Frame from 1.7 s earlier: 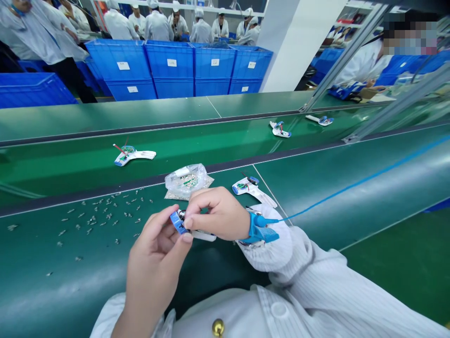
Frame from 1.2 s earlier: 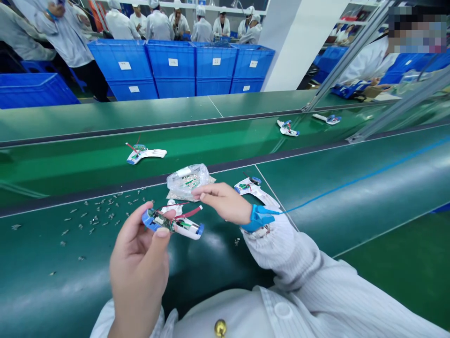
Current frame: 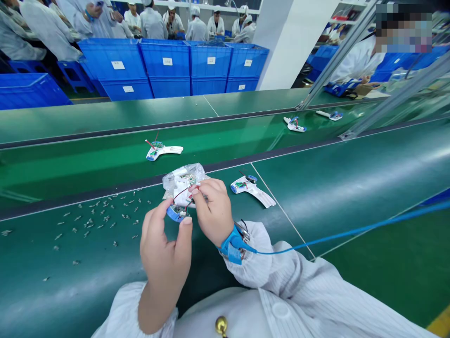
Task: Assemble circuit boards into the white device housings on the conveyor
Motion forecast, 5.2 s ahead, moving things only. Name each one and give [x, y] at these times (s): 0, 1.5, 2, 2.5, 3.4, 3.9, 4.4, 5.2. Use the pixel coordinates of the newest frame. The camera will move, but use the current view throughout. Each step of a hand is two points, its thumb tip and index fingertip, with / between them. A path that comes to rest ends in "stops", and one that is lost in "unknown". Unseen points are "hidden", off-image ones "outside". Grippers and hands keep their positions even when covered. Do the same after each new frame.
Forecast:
white thermometer housing with circuit board: [181, 203] [196, 220] [203, 218] [198, 219] [217, 196] [263, 116] stops
white thermometer housing with circuit board: [162, 150] [162, 150] [162, 150] [162, 150] [162, 150] [225, 137] [215, 147] [204, 214]
left hand: [185, 214]/[174, 197] [186, 226]/[183, 195] [185, 232]/[186, 198] [188, 235]/[190, 194] [201, 230]/[188, 197] unknown
right hand: [194, 188]/[188, 197] [193, 213]/[205, 229] [196, 220]/[220, 236] [199, 221]/[221, 233] [214, 184]/[224, 193] [232, 136]/[235, 132] [218, 157]/[216, 154] [215, 255]/[201, 246]

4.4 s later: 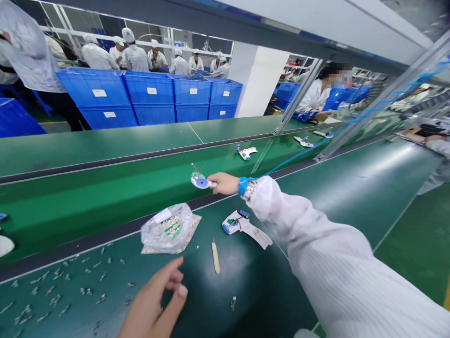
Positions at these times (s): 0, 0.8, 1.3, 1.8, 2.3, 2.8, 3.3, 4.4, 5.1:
white thermometer housing with circuit board: [202, 182] hidden hidden hidden outside hidden hidden hidden outside
left hand: [182, 276]/[184, 261] [153, 306]/[164, 263] [164, 326]/[154, 280] [152, 305]/[154, 270] [143, 300]/[149, 271] [148, 294]/[150, 265] outside/[154, 285] outside/[163, 290] outside/[167, 299]
right hand: [207, 192]/[205, 189] outside [156, 337]/[162, 329] [168, 267]/[168, 276] [160, 321]/[156, 321] [176, 268]/[175, 294] [177, 325]/outside [180, 330]/outside outside

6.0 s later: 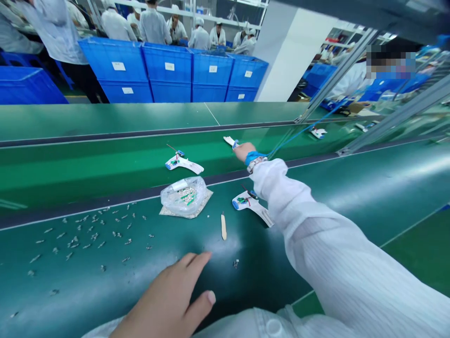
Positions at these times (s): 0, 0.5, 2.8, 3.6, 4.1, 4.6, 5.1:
white thermometer housing with circuit board: [233, 144] [270, 153] stops
white thermometer housing with circuit board: [183, 163] hidden [175, 249] [181, 275] [185, 280] [208, 276] [214, 281]
left hand: [207, 286]/[208, 253] [189, 260]/[195, 247] [179, 222]/[179, 222] [192, 226]/[187, 238] [184, 226]/[187, 233] [181, 242]/[180, 225] [191, 263]/[191, 231]

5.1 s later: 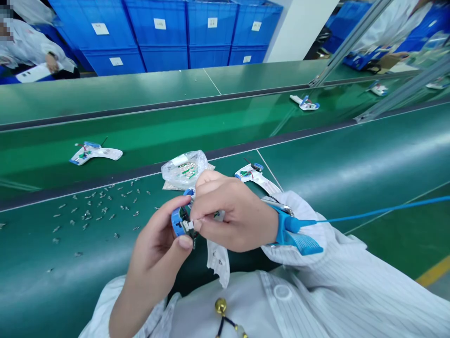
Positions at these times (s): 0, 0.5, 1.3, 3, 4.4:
white thermometer housing with circuit board: [206, 237] [207, 240] [196, 221] [289, 108] [289, 108]
white thermometer housing with circuit board: [96, 152] [96, 152] [96, 152] [155, 142] [182, 222]
left hand: [190, 227]/[188, 199] [196, 236]/[193, 200] [189, 217]/[176, 198] [170, 221]/[176, 213] [180, 220]/[173, 203]
right hand: [196, 214]/[210, 234] [200, 221]/[220, 237] [192, 214]/[189, 228] [165, 147]/[167, 142] [184, 205]/[184, 206]

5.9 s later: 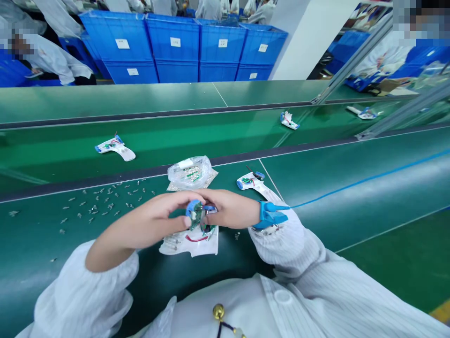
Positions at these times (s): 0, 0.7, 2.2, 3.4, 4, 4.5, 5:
white thermometer housing with circuit board: [197, 233] [196, 224] [195, 241] [199, 237] [200, 230] [249, 115] [264, 113]
white thermometer housing with circuit board: [116, 146] [116, 146] [116, 146] [116, 146] [116, 146] [116, 146] [208, 119]
left hand: [199, 219]/[208, 214] [180, 211]/[179, 204] [179, 227]/[184, 205] [180, 231]/[183, 202] [193, 230]/[187, 203] [201, 235]/[202, 210] [194, 236]/[200, 226]
right hand: [202, 220]/[183, 202] [202, 208]/[193, 185] [195, 215]/[210, 235] [197, 219]/[216, 231] [202, 223]/[222, 227] [245, 119]/[247, 119] [211, 141]/[215, 139]

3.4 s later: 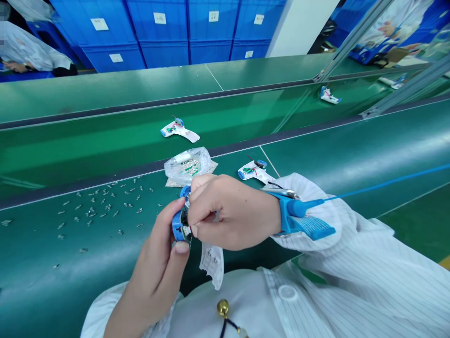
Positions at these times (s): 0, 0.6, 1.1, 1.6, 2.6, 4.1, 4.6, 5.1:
white thermometer housing with circuit board: [202, 240] [203, 232] [249, 98] [266, 94] stops
white thermometer housing with circuit board: [179, 131] [179, 131] [179, 131] [203, 115] [208, 207] [185, 212] [192, 226] [200, 223]
left hand: [182, 234]/[182, 201] [195, 229]/[187, 201] [205, 233]/[204, 206] [197, 233]/[203, 221] [171, 216]/[180, 196] [179, 193]/[181, 196] [200, 195]/[198, 200] [192, 195]/[196, 202]
right hand: [198, 220]/[221, 232] [204, 223]/[227, 226] [243, 103]/[246, 103] [208, 130]/[212, 128] [230, 267]/[205, 258] [196, 219]/[193, 227] unknown

